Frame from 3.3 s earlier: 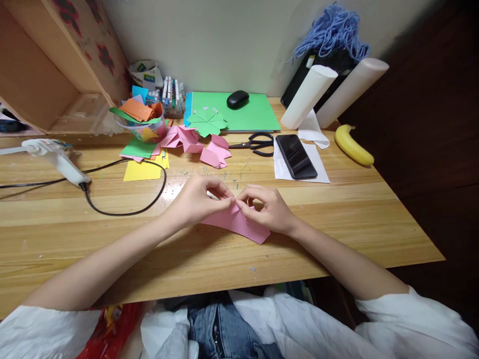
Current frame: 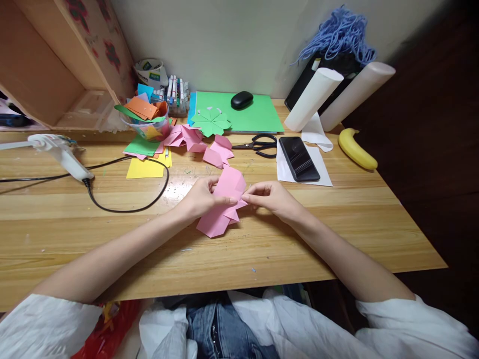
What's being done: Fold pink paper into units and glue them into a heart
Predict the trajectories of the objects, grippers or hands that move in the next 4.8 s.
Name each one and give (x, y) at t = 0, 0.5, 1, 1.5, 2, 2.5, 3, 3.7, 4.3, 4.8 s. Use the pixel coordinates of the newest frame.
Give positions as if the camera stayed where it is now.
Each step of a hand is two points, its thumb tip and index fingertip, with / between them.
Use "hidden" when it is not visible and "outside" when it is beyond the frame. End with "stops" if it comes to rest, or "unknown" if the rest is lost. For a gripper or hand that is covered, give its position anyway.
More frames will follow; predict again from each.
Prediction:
folded pink paper: (223, 202) (221, 200) (222, 202) (220, 201) (219, 201) (219, 202) (219, 199) (211, 179) stops
left hand: (239, 200)/(237, 189) (242, 200)/(234, 191) (240, 203)/(234, 192) (239, 202)/(232, 193) (237, 198)/(232, 191) (237, 200)/(232, 191) (235, 194)/(229, 187) (224, 175)/(224, 169) (228, 179)/(229, 174) (227, 178)/(231, 173)
right hand: (244, 198)/(243, 202) (243, 195)/(241, 200) (241, 197)/(243, 203) (241, 204)/(240, 206) (241, 201)/(240, 205) (239, 195)/(242, 201) (240, 189)/(239, 196) (233, 179)/(229, 180) (234, 184)/(231, 187) (234, 183)/(232, 186)

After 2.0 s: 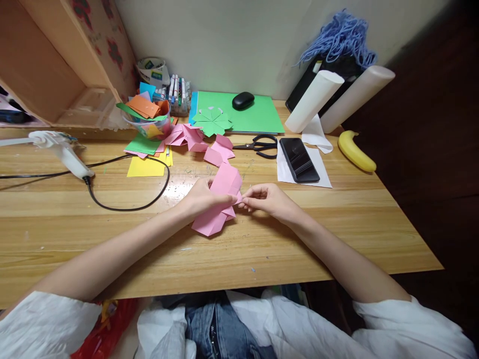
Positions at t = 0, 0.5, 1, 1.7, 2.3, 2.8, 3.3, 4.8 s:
folded pink paper: (220, 200) (220, 202) (219, 199) (212, 179) (215, 182) (215, 181) (216, 182) (217, 186)
left hand: (238, 198)/(233, 191) (238, 200)/(233, 191) (235, 194)/(230, 187) (225, 175)/(225, 169) (229, 179)/(230, 174) (228, 178)/(232, 173) (228, 182)/(226, 174) (234, 189)/(232, 184)
right hand: (242, 201)/(241, 205) (240, 195)/(242, 201) (241, 189)/(240, 197) (234, 179)/(230, 180) (235, 184)/(232, 187) (235, 183)/(233, 186) (237, 185)/(233, 189) (233, 189)/(235, 192)

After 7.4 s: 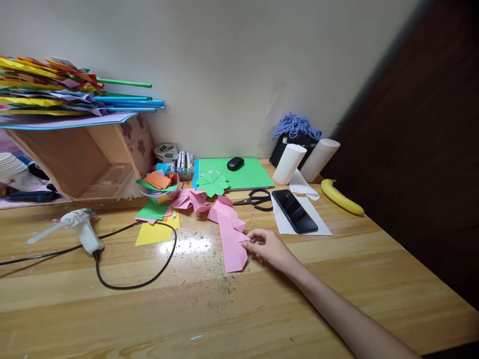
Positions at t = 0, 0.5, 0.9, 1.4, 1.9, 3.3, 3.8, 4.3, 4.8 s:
folded pink paper: (232, 237) (233, 233) (234, 255) (233, 259) (244, 269) (244, 267) (242, 267) (242, 275) (242, 278)
right hand: (241, 244)/(245, 245) (247, 234)/(248, 234) (246, 240)/(243, 238) (245, 242)/(242, 232) (244, 244)/(238, 239) (246, 244)/(241, 243) (245, 244)/(243, 246) (246, 249)/(246, 249) (251, 245)/(256, 254)

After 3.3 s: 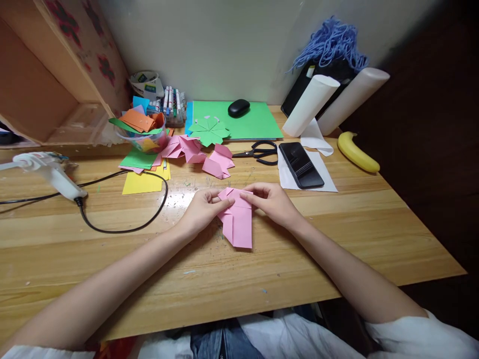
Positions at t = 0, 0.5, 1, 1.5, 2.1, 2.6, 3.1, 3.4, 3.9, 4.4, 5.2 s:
folded pink paper: (238, 217) (236, 217) (235, 224) (235, 227) (235, 231) (236, 224) (231, 212) (243, 209) (233, 189) (236, 195) (233, 203)
left hand: (239, 201)/(240, 199) (239, 202)/(238, 202) (240, 205)/(237, 205) (242, 209)/(238, 205) (244, 211)/(232, 210) (242, 205)/(228, 204) (233, 194)/(223, 197) (237, 200)/(230, 193) (229, 190)/(229, 186) (235, 198)/(240, 199) (234, 198)/(239, 198)
right hand: (243, 196)/(236, 194) (241, 196)/(239, 198) (242, 200)/(242, 201) (248, 197)/(252, 205) (238, 202)/(239, 209) (239, 197)/(241, 201) (250, 189)/(252, 193) (244, 193)/(247, 196) (249, 187)/(242, 185) (252, 187)/(245, 180) (249, 200)/(231, 192)

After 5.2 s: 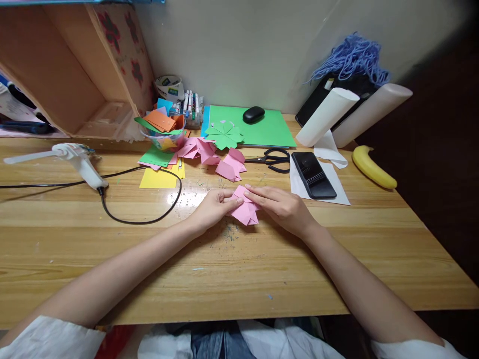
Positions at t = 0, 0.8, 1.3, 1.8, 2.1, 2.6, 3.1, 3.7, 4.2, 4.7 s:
folded pink paper: (245, 205) (246, 207) (244, 211) (243, 212) (242, 216) (240, 214) (240, 215) (188, 200) (97, 220) (70, 226)
left hand: (247, 201)/(251, 201) (247, 202)/(250, 207) (251, 207)/(249, 211) (250, 207)/(241, 213) (252, 211)/(233, 214) (248, 210)/(237, 213) (250, 214)/(241, 218) (177, 213)/(181, 189) (65, 220)/(86, 208) (36, 220)/(53, 217)
right hand: (261, 204)/(244, 195) (261, 200)/(249, 187) (253, 206)/(253, 210) (253, 206)/(260, 208) (250, 213)/(261, 213) (250, 221)/(254, 221) (252, 205)/(255, 222) (199, 198)/(204, 214) (117, 193)/(126, 209) (87, 185)/(94, 185)

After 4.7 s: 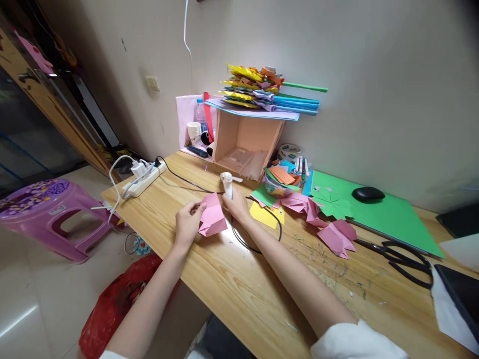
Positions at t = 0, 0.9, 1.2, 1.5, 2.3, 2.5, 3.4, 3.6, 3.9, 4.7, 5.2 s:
folded pink paper: (213, 215) (216, 233) (217, 234) (217, 234) (216, 232) (216, 233) (215, 232) (215, 231) (213, 229) (223, 220) (226, 225)
white hot glue gun: (228, 184) (246, 222) (247, 222) (247, 222) (248, 220) (248, 221) (248, 220) (248, 220) (248, 219) (240, 195) (240, 196)
left hand: (206, 204)/(206, 205) (212, 214)/(213, 219) (213, 215)/(214, 219) (213, 216)/(214, 219) (211, 214)/(213, 219) (212, 215)/(213, 218) (212, 214)/(212, 218) (211, 214)/(212, 217) (210, 212)/(210, 215) (215, 214)/(212, 211) (215, 216)/(218, 212)
right hand: (226, 194)/(226, 195) (244, 233)/(247, 242) (244, 232)/(247, 241) (244, 233)/(247, 241) (245, 231)/(248, 238) (245, 232)/(249, 240) (246, 232)/(249, 240) (245, 231)/(249, 239) (246, 230)/(252, 239) (247, 211)/(251, 213) (235, 237)/(234, 240)

